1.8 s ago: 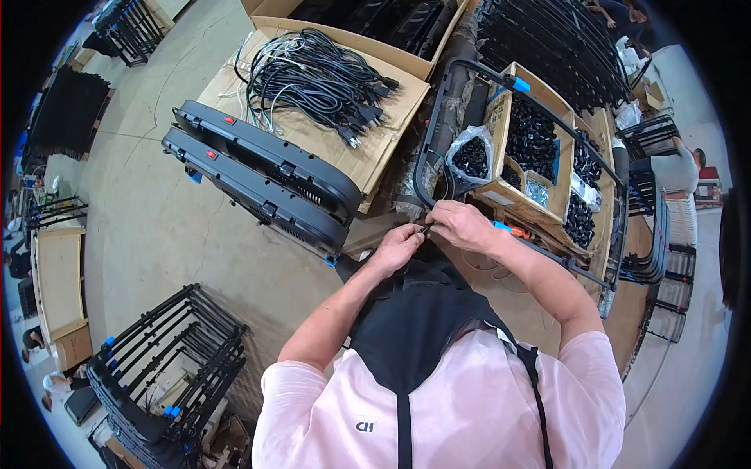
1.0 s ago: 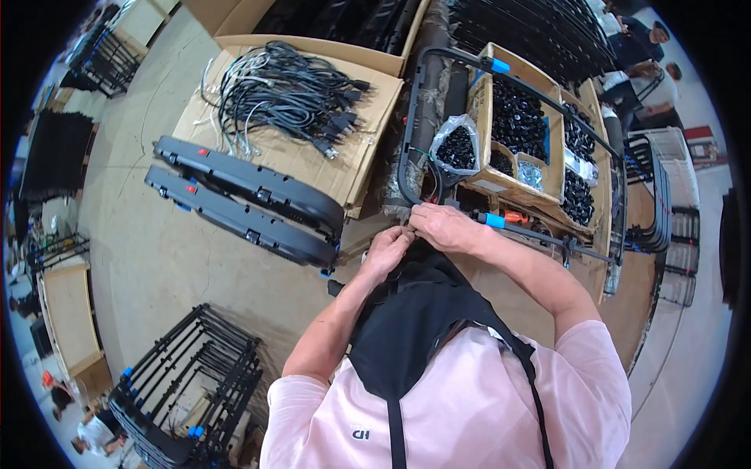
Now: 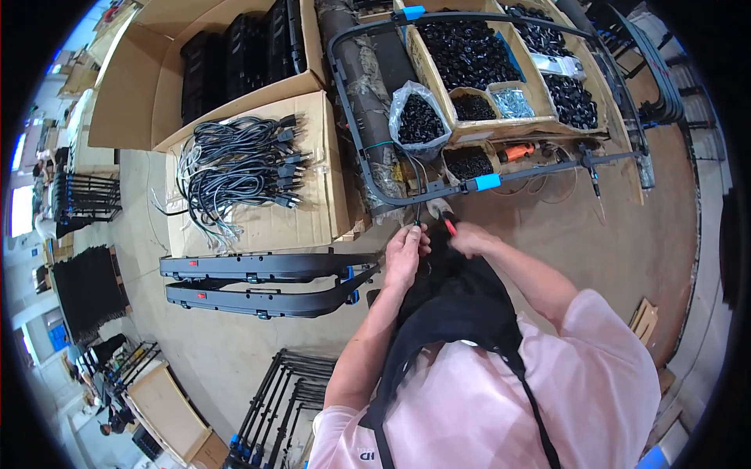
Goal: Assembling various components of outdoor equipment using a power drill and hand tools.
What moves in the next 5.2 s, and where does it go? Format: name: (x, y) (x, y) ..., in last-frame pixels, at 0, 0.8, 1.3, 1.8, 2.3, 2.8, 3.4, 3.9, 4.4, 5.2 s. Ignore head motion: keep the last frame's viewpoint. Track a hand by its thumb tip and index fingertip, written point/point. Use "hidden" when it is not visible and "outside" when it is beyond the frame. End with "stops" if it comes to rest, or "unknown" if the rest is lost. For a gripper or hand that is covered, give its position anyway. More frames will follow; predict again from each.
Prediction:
red-handled pliers: (449, 225) (444, 244) (448, 248) (439, 243) (432, 240) (426, 238) (434, 238) (455, 227) (427, 187) (428, 190)
black power cord: (417, 220) (405, 216) (399, 206) (397, 167) (409, 161) (410, 162) (399, 165) (396, 166) (415, 173) (407, 184)
left hand: (416, 228)/(425, 229) (419, 222)/(427, 230) (416, 210)/(422, 220) (409, 169)/(391, 173) (421, 161)/(406, 169) (418, 158)/(406, 167) (413, 159)/(400, 172) (413, 163)/(401, 168) (429, 167)/(420, 155) (305, 57)/(294, 63)
right hand: (454, 247)/(460, 251) (461, 260)/(451, 225) (456, 267)/(452, 221) (444, 263)/(439, 223) (434, 257)/(434, 215) (427, 256)/(432, 215) (428, 260)/(420, 221) (449, 240)/(449, 233) (419, 209)/(420, 201) (483, 235)/(486, 223)

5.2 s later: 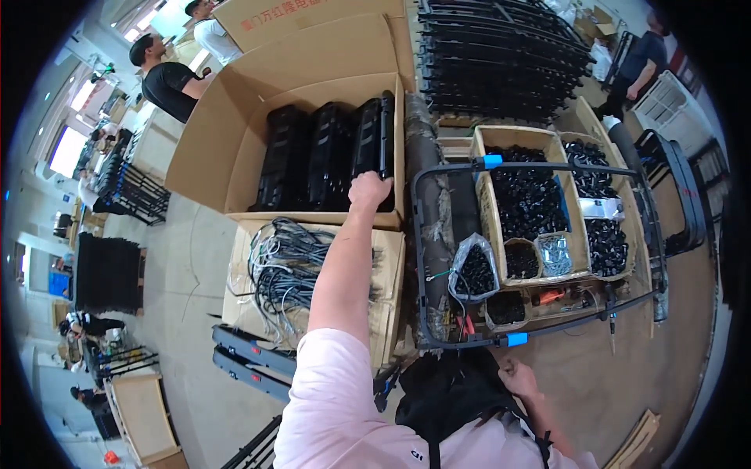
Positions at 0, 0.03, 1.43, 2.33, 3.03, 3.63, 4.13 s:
black vented plastic cover: (375, 141) (375, 140) (440, 257) stops
orange pneumatic screwdriver: (550, 297) (550, 297) (550, 297) (550, 297) (550, 297) (562, 306) (572, 346)
left hand: (387, 179)/(376, 180) (390, 181)/(378, 181) (430, 328)/(414, 312) (518, 308)/(521, 303) (490, 317)/(497, 317) (505, 309)/(502, 315) (508, 313)/(507, 317)
right hand: (502, 371)/(508, 359) (502, 372)/(508, 361) (456, 287)/(462, 287) (573, 327)/(564, 330) (537, 309)/(532, 316) (555, 303)/(552, 303) (563, 344)/(559, 336)

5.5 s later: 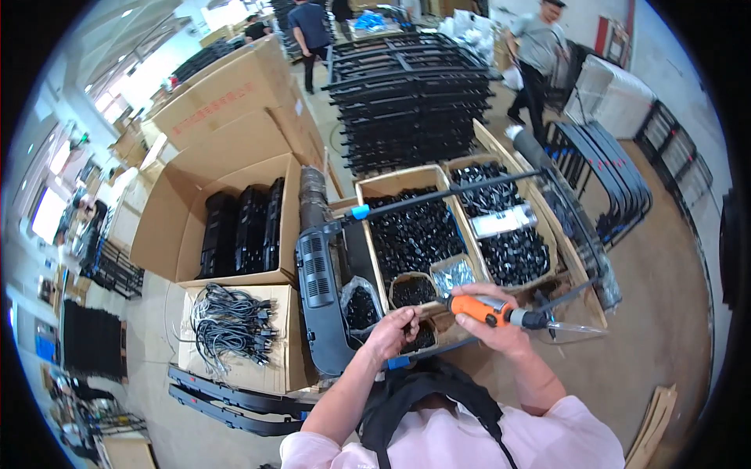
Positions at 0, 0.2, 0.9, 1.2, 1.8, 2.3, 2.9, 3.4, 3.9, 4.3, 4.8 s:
orange pneumatic screwdriver: (479, 310) (465, 314) (466, 321) (460, 335) (370, 289) (298, 280) (291, 284) (295, 288) (302, 291) (356, 308) (438, 321)
handful of black screws: (407, 326) (402, 332) (409, 335) (409, 337) (374, 343) (335, 343) (339, 342) (337, 343) (336, 346) (348, 350) (394, 360)
left hand: (409, 310)/(418, 314) (398, 314)/(408, 315) (396, 316)/(406, 318) (394, 318)/(406, 318) (361, 330)/(375, 326) (325, 331)/(335, 328) (331, 331)/(340, 328) (329, 333)/(338, 328) (328, 335)/(335, 325) (337, 338)/(348, 330) (384, 346)/(391, 339)
right hand: (461, 322)/(464, 292) (445, 325)/(449, 296) (447, 334)/(449, 307) (443, 345)/(442, 314) (361, 302)/(360, 271) (296, 294)/(295, 270) (293, 297)/(289, 279) (297, 300)/(292, 288) (300, 304)/(294, 283) (355, 318)/(352, 289) (423, 336)/(420, 311)

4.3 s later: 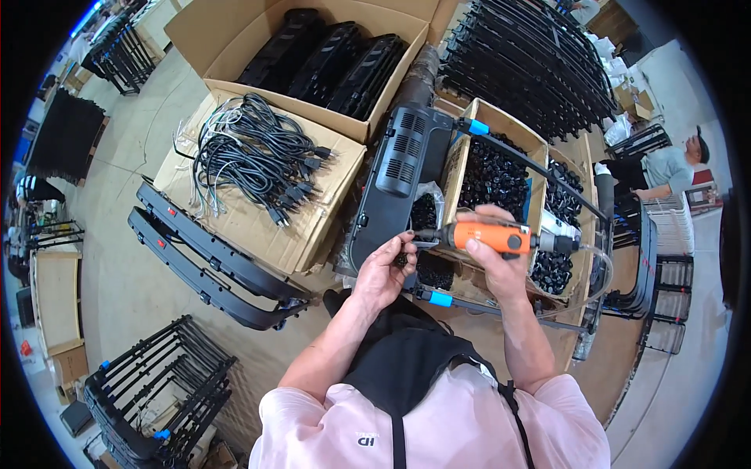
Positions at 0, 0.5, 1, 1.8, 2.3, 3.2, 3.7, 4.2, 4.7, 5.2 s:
orange pneumatic screwdriver: (490, 238) (519, 290) (527, 299) (480, 300) (491, 297) (496, 282) (484, 278) (484, 278) (488, 278) (493, 284)
handful of black screws: (400, 258) (431, 291) (437, 286) (408, 279) (416, 279) (425, 276) (429, 280) (426, 277) stops
left hand: (397, 239)/(411, 236) (431, 273)/(438, 269) (438, 260)/(444, 272) (411, 253)/(420, 260) (418, 254)/(428, 264) (427, 251)/(435, 257) (435, 259)/(439, 261) (433, 256)/(436, 258) (427, 254)/(436, 261) (418, 257)/(430, 261)
right hand: (471, 243)/(480, 210) (502, 296)/(509, 270) (513, 305)/(519, 283) (460, 302)/(475, 279) (473, 300)/(487, 276) (491, 282)/(489, 266) (480, 275)/(476, 264) (479, 275)/(476, 261) (486, 275)/(484, 265) (491, 279)/(490, 269)

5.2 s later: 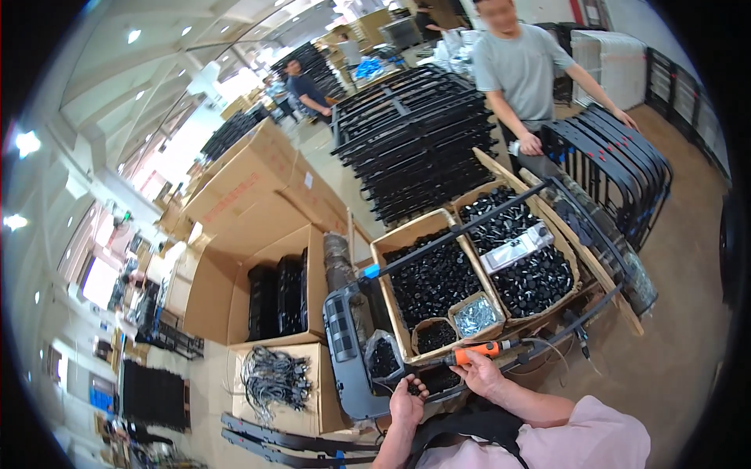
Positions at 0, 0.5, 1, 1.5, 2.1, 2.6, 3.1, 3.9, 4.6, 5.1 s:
orange pneumatic screwdriver: (476, 353) (480, 350) (481, 345) (440, 395) (407, 411) (402, 410) (389, 416) (390, 417) (383, 417) (378, 410)
handful of black screws: (414, 388) (418, 402) (393, 428) hidden hidden hidden hidden (394, 419) (389, 426) (375, 437)
left hand: (400, 380)/(412, 377) (406, 394)/(415, 390) (379, 417)/(388, 413) (335, 402)/(344, 399) (382, 388)/(385, 390) (388, 388)/(389, 391) (373, 404)/(383, 411) (379, 404)/(388, 405) (375, 412)/(386, 415) (367, 423)/(376, 419)
right hand: (469, 353)/(465, 345) (474, 348)/(468, 342) (479, 341)/(471, 333) (429, 404)/(428, 377) (398, 420)/(397, 397) (392, 418)/(390, 396) (383, 424)/(378, 409) (379, 428)/(374, 408) (373, 427)/(369, 407) (372, 421)/(366, 397)

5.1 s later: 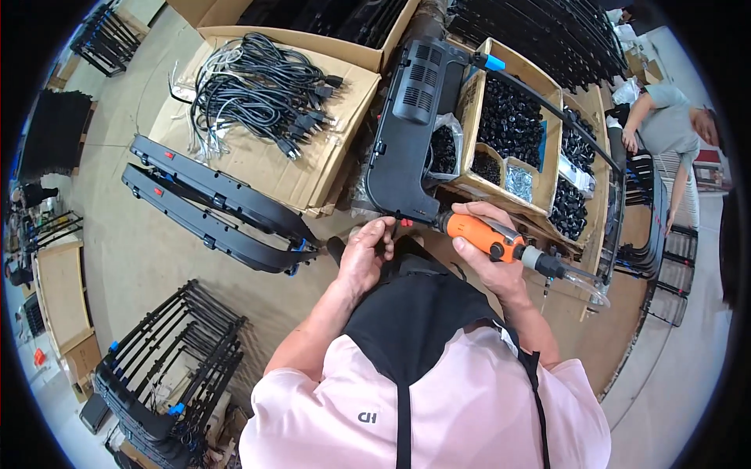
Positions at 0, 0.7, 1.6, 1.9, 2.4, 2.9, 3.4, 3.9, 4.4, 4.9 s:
orange pneumatic screwdriver: (483, 236) (435, 232) (452, 224) (445, 200) (413, 164) (405, 164) (455, 188) (536, 139) (538, 50) (508, 38)
handful of black screws: (380, 246) (382, 240) (387, 223) (392, 213) (391, 224) (384, 227) (382, 208) (456, 158) (489, 147) (484, 131)
left hand: (379, 221)/(392, 221) (381, 217)/(392, 219) (383, 197)/(394, 200) (385, 188)/(399, 189) (387, 198)/(401, 198) (382, 199)/(396, 203) (374, 179)/(389, 183) (446, 129)/(461, 134) (480, 125)/(492, 132) (481, 110)/(490, 116)
right hand: (459, 243)/(472, 206) (416, 238)/(417, 213) (425, 233)/(433, 195) (417, 208)/(426, 170) (391, 173)/(394, 147) (384, 174)/(387, 151) (427, 199)/(438, 158) (514, 145)/(521, 114) (523, 49)/(525, 36) (494, 42)/(495, 29)

